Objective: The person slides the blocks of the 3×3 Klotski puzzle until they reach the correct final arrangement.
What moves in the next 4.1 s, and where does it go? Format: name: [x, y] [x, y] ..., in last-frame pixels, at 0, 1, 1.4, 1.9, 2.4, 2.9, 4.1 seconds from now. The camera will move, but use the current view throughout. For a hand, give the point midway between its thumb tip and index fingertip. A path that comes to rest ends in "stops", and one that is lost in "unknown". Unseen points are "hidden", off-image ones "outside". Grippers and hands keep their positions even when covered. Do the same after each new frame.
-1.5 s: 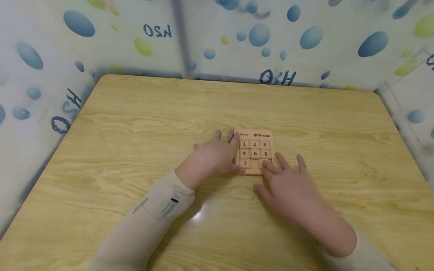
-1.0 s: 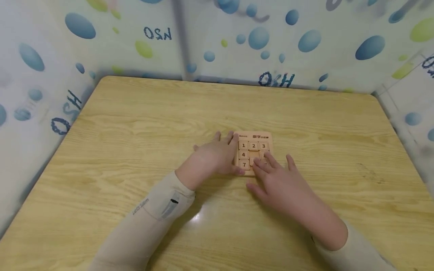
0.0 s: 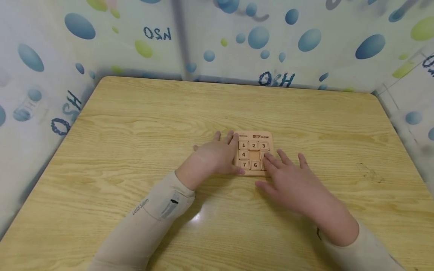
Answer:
wooden number 5 tile: [264, 166] [264, 166] [261, 165] [256, 165] [258, 156] stops
wooden number 6 tile: [255, 165] [256, 165] [255, 155] [255, 155] [255, 155] [263, 155] [266, 155]
wooden number 8 tile: [264, 155] [264, 155] [264, 155] [264, 155] [264, 162] stops
right hand: [255, 170] [248, 182] [247, 173] [250, 181] [256, 174] [253, 169] [258, 178]

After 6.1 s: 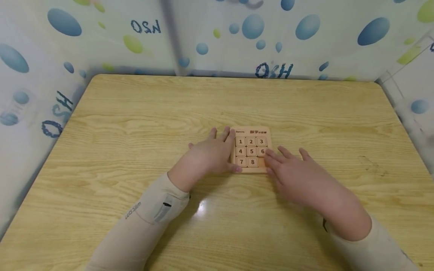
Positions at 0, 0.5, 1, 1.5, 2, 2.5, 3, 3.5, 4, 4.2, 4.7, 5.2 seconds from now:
wooden number 5 tile: [252, 151] [252, 151] [252, 151] [252, 151] [252, 151] [252, 151] [252, 151] [252, 151] [252, 151] [252, 151] [252, 151] [257, 163]
wooden number 6 tile: [262, 151] [262, 151] [262, 151] [262, 151] [262, 151] [262, 151] [262, 151] [262, 151] [262, 151] [254, 152] [253, 157] [253, 157]
wooden number 8 tile: [252, 162] [252, 162] [252, 162] [252, 162] [252, 162] [253, 163] [264, 163] [264, 163] [264, 163] [263, 161] [263, 157] [263, 151]
right hand: [262, 165] [247, 177] [251, 177] [254, 174] unknown

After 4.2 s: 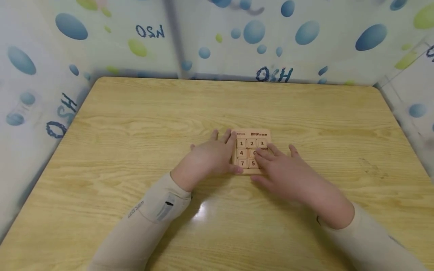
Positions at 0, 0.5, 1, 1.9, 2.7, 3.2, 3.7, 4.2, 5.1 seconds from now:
wooden number 5 tile: [253, 163] [253, 163] [258, 162] [264, 162] [264, 162] [264, 162] [261, 162] [253, 163] [253, 163]
wooden number 6 tile: [254, 153] [253, 155] [253, 155] [253, 155] [253, 162] [253, 152] stops
wooden number 8 tile: [264, 162] [263, 158] [263, 152] stops
right hand: [249, 166] [254, 168] [251, 176] [254, 176] [248, 177] [251, 169] [254, 179] [256, 167] [256, 166]

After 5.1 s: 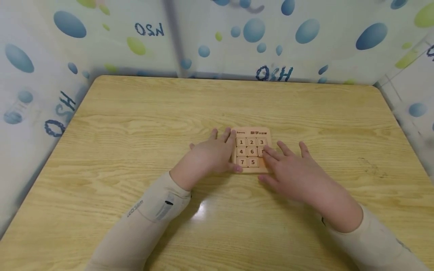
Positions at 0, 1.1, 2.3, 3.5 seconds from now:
wooden number 5 tile: [253, 162] [253, 162] [253, 162] [252, 152]
right hand: [256, 165] [256, 165] [249, 168] [248, 161]

